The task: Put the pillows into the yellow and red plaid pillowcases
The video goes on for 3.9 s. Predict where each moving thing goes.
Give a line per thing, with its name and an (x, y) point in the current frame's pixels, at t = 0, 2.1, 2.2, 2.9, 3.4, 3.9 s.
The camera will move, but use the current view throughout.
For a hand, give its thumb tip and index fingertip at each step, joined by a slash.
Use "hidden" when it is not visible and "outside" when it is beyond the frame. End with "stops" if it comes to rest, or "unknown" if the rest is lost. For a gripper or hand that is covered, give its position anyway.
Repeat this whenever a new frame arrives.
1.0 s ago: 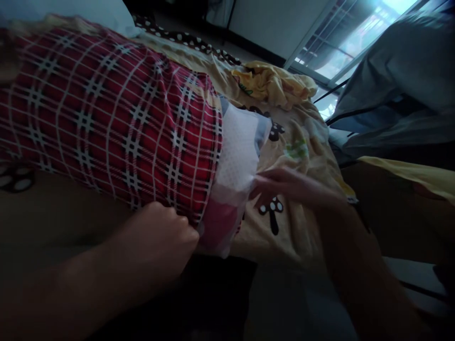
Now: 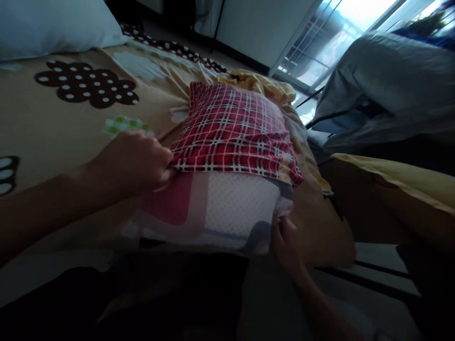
red plaid pillowcase: (235, 133) (242, 161) (245, 158) (239, 172) (220, 210) (209, 209)
white pillow with pink and blue pattern: (217, 208) (313, 107) (318, 104) (306, 108) (288, 146) (271, 139)
left hand: (170, 161)/(154, 164) (289, 75)/(292, 34) (308, 62)/(310, 31) (268, 76)/(296, 40) (267, 123)/(279, 109) (285, 163)/(290, 168)
right hand: (279, 215)/(272, 224) (248, 196)/(243, 184) (244, 187)/(240, 173) (254, 203)/(242, 208) (224, 188)/(224, 180) (224, 193)/(221, 196)

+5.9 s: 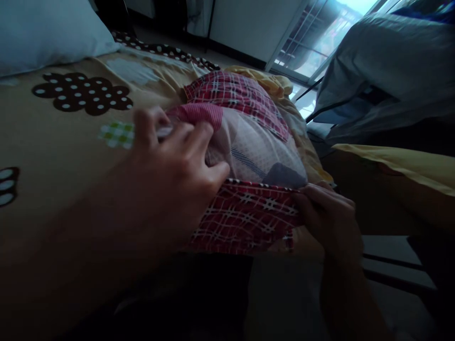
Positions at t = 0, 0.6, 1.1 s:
red plaid pillowcase: (242, 194) (226, 170) (226, 174)
white pillow with pink and blue pattern: (245, 147) (237, 167) (254, 142)
left hand: (203, 188)/(209, 191) (192, 204)/(179, 207) unknown
right hand: (291, 193)/(299, 210) (282, 191)/(290, 201) (296, 175)/(294, 183)

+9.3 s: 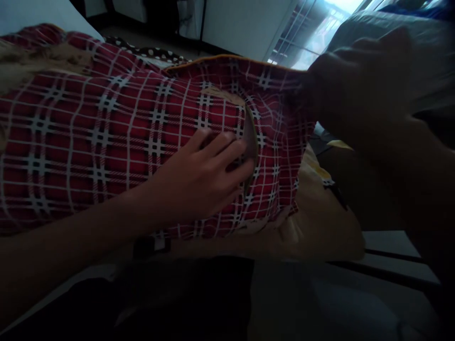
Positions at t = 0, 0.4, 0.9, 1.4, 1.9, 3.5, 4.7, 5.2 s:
red plaid pillowcase: (142, 137) (145, 143) (147, 149) (152, 147) (154, 152) hidden hidden hidden
white pillow with pink and blue pattern: (249, 137) (243, 151) (237, 156) (235, 157) (233, 169) hidden hidden hidden
left hand: (234, 186)/(251, 169) (223, 228)/(230, 221) (212, 234)/(210, 232) (213, 239)/(204, 243) (210, 249)/(202, 251) unknown

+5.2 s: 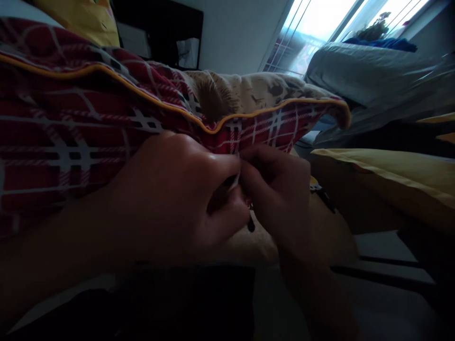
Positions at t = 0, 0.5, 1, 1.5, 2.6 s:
red plaid pillowcase: (142, 123) (133, 103) (132, 125) (115, 127) (138, 133)
left hand: (239, 185)/(214, 195) (237, 146)/(245, 145) (244, 142)/(236, 152) (234, 137)/(234, 153) (233, 200)/(229, 202)

